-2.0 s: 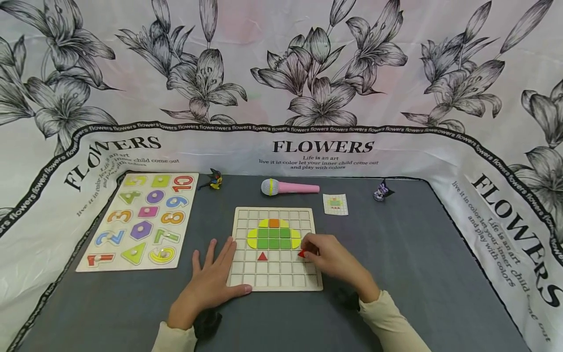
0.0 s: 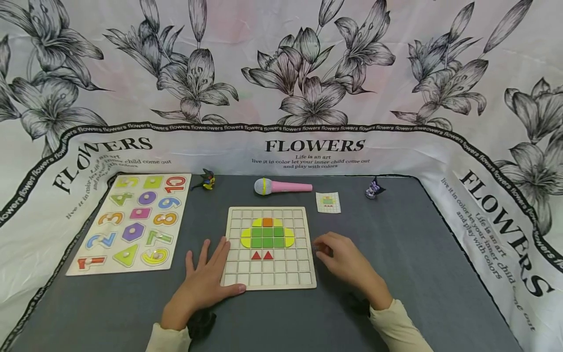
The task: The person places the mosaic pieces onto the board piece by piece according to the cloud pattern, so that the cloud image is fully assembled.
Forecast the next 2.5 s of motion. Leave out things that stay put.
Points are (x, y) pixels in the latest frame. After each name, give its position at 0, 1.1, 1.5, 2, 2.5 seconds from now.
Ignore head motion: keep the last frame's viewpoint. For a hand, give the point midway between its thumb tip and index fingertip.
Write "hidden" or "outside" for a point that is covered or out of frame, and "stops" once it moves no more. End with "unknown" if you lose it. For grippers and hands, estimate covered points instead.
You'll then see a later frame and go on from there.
red triangle mosaic piece: hidden (347, 267) (345, 265) (326, 255) (294, 251)
right hand: (319, 249) (349, 264) (348, 264) (330, 252) (299, 248)

